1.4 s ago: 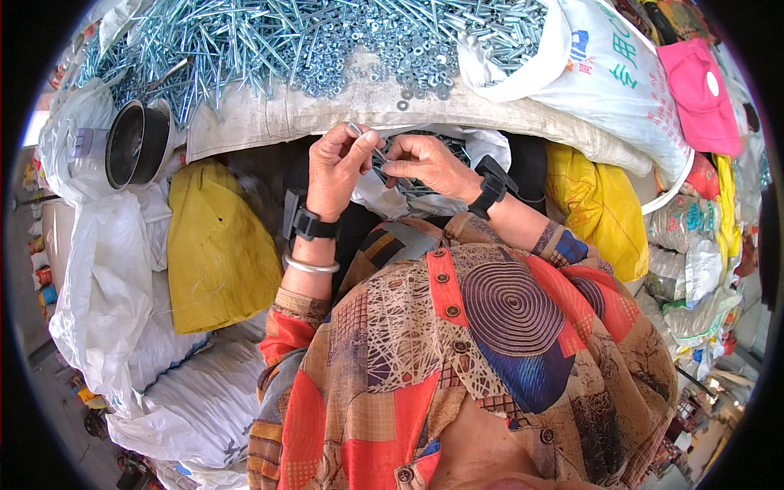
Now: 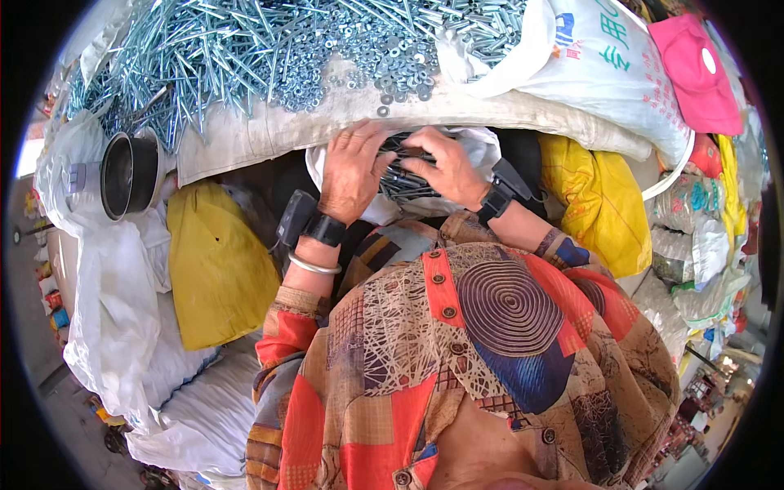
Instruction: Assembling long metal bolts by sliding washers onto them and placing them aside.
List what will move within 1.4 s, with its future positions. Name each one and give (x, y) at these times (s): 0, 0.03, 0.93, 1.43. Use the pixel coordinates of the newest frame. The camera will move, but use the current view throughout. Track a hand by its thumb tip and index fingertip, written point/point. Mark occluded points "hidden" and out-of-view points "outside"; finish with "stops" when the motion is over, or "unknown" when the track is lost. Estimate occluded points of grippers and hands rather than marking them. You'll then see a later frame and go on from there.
left hand: (389, 155)/(383, 130) (396, 159)/(392, 128) (345, 121)/(327, 97) (243, 63)/(190, 74)
right hand: (407, 165)/(410, 148) (411, 157)/(413, 141) (438, 97)/(434, 85) (437, 80)/(436, 69)

